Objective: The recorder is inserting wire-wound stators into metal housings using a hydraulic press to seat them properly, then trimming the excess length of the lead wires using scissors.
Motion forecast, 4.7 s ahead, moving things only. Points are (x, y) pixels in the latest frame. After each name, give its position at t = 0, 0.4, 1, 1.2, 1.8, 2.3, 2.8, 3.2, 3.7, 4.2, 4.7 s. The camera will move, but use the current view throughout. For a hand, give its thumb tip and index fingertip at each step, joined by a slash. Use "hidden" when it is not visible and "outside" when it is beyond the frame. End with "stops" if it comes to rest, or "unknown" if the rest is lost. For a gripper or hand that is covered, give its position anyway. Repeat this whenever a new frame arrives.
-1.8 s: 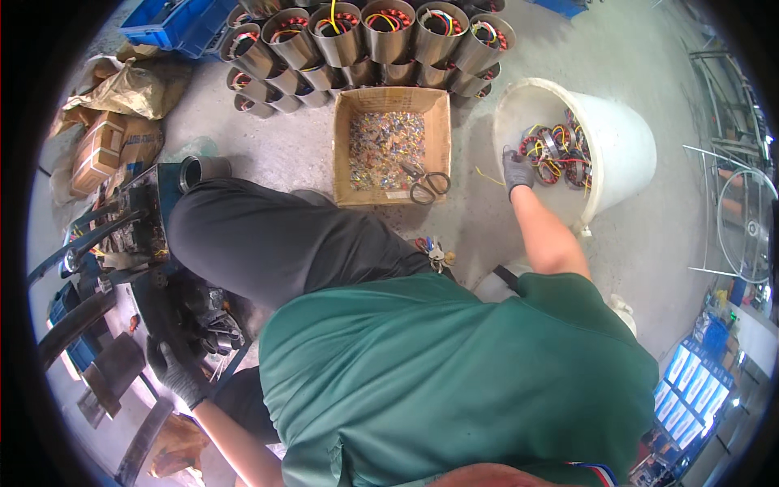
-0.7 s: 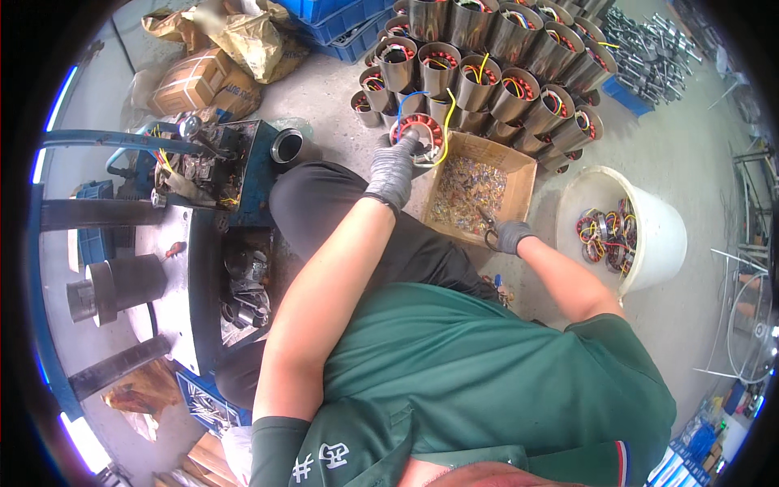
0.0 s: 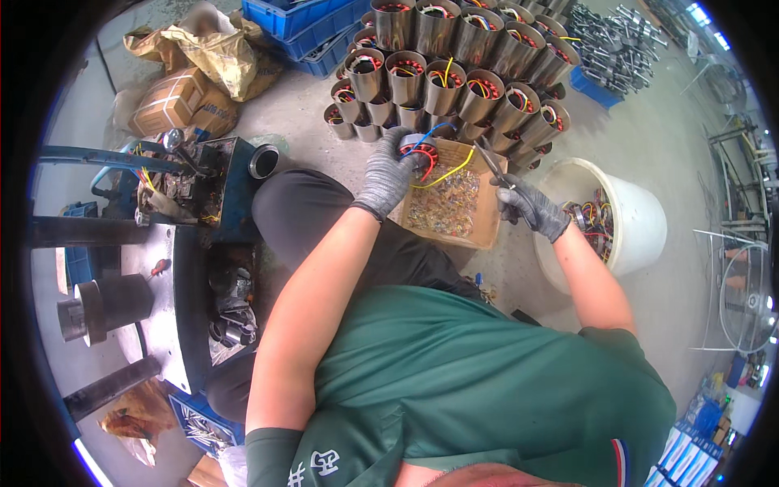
red wire-wound stator with colored leads: (417, 156) (419, 158) (418, 158) (424, 158) (421, 156) (407, 135) (418, 135) (412, 133) (372, 135) (325, 175) (200, 296)
black-handled scissors: (499, 178) (504, 194) (507, 196) (487, 190) (482, 187) (463, 192) (456, 188) (465, 193) (464, 227) (433, 270) hidden
left hand: (421, 158)/(412, 133) (419, 162)/(414, 134) (417, 161)/(412, 135) (418, 164)/(418, 137) (427, 163)/(417, 137) (420, 152)/(394, 123) (426, 159)/(404, 126) (424, 157)/(403, 125) (367, 162)/(354, 118) (301, 182)/(280, 144) (201, 307)/(168, 292)
right hand: (498, 191)/(492, 185) (492, 199)/(491, 198) (500, 199)/(485, 193) (485, 189)/(464, 190) (469, 182)/(476, 197) (444, 206)/(449, 194) (451, 178)/(436, 186) (454, 188)/(445, 186) (469, 238)/(475, 226) (362, 180)/(352, 136) (169, 250)/(170, 280)

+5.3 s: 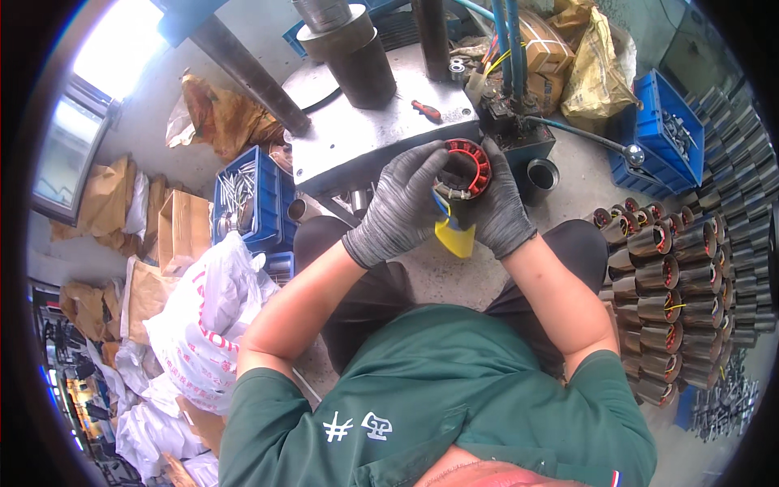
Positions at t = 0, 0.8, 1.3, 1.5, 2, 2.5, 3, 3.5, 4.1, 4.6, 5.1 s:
red wire-wound stator with colored leads: (460, 169) (461, 165) (463, 160) (462, 162) (463, 166) (467, 165) (467, 167) (468, 166) (458, 149) outside outside
press lever with ball knob: (584, 134) (584, 134) (584, 134) (584, 134) (584, 134) (584, 134) (584, 134) (584, 134) (584, 134) (580, 133) (561, 84)
left hand: (445, 214)/(450, 156) (448, 189)/(458, 166) (446, 170)/(439, 126) (465, 185)/(458, 136) (461, 175)/(460, 145) (468, 166)/(466, 144) (468, 177)/(466, 147) (460, 166)/(460, 135) (444, 193)/(448, 157) outside outside
right hand: (493, 139)/(451, 143) (482, 152)/(454, 147) (470, 185)/(452, 150) (470, 184)/(453, 147) (460, 190)/(463, 142) (463, 190)/(465, 142) (469, 181)/(473, 142) (457, 187)/(463, 142) (487, 129)/(446, 131) (609, 146)/(609, 129) (568, 14)/(576, 14)

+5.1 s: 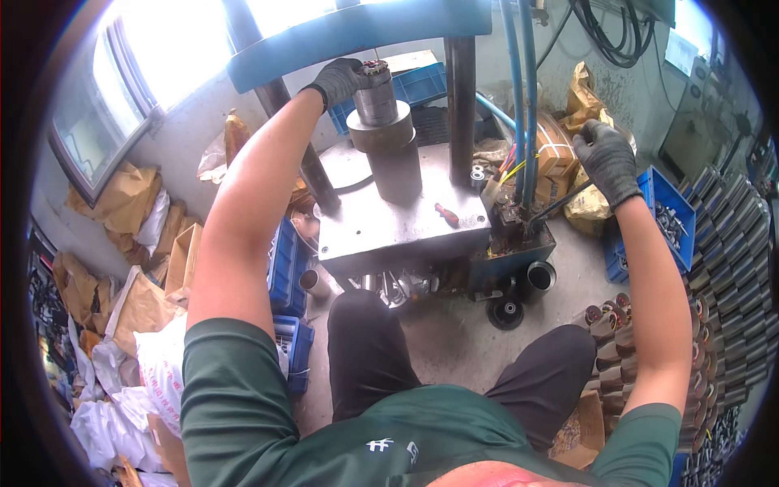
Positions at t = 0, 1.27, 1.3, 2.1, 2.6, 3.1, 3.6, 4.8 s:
cylindrical steel housing: (314, 284) (295, 283) (292, 286) (301, 301) (273, 221) (406, 75) (385, 37) (358, 44)
press lever with ball knob: (565, 198) (574, 218) (572, 223) (570, 235) (570, 228) (560, 189) (563, 188) (555, 231)
left hand: (386, 80)/(363, 80) (305, 278)/(299, 278) (305, 288)/(298, 287) (289, 310)/(294, 307) (275, 219)/(300, 193) (412, 94)/(392, 38) (398, 65)/(373, 22) (377, 44)/(346, 42)
right hand: (578, 135)/(584, 134) (621, 190)/(620, 175) (618, 205)/(617, 188) (604, 236)/(607, 218) (595, 199)/(600, 190) (575, 121)/(578, 119) (569, 125)/(574, 124) (568, 229)/(572, 217)

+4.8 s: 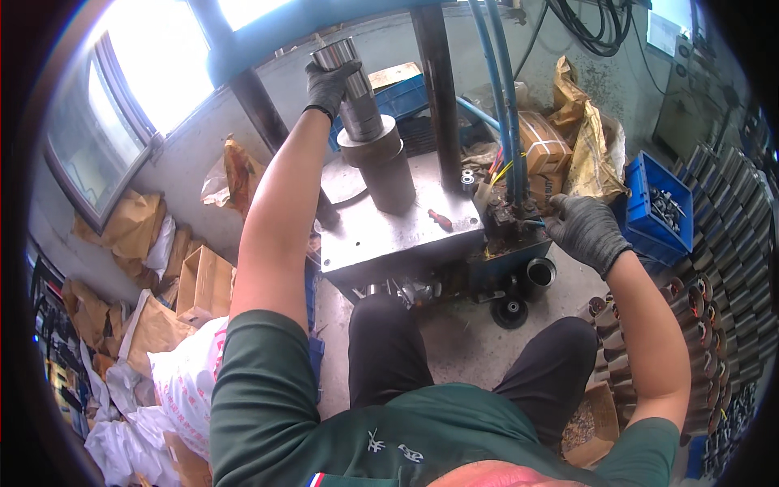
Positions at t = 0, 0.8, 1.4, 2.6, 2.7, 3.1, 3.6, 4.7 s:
cylindrical steel housing: (340, 66) (346, 73) (347, 72) (354, 79) (355, 81) (355, 85) (358, 92) (363, 103)
press lever with ball knob: (543, 224) (553, 263) (553, 262) (553, 261) (553, 261) (552, 259) (552, 260) (557, 255)
left hand: (358, 63)/(329, 63) (375, 104)/(339, 94) (379, 105)/(339, 95) (356, 96)/(349, 96) (357, 98)/(351, 99) (359, 104)/(352, 100) (362, 108)/(353, 98) (366, 114)/(357, 105)
right hand: (554, 220)/(557, 208) (564, 308)/(572, 307) (565, 305)/(575, 305) (565, 306)/(575, 303) (565, 305)/(575, 304) (564, 305)/(575, 304) (565, 306)/(576, 304) (586, 299)/(577, 295)

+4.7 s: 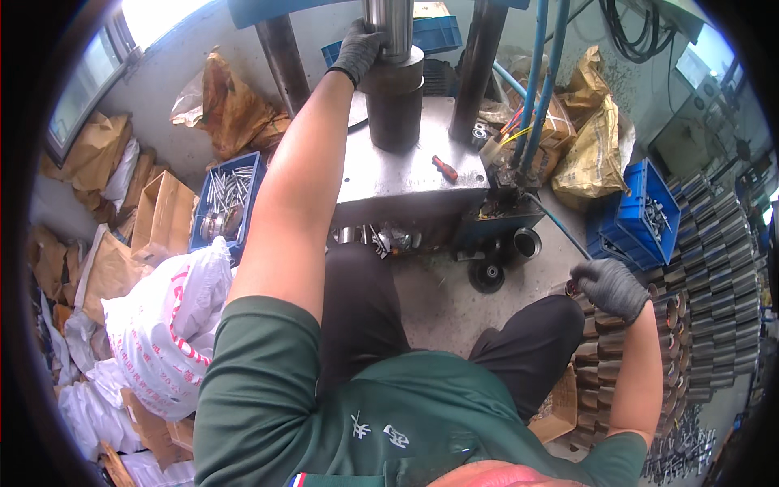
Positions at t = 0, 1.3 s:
press lever with ball knob: (566, 235) (574, 163)
left hand: (390, 38)/(380, 27) (414, 39)/(378, 25)
right hand: (587, 287)/(577, 280) (593, 89)/(611, 80)

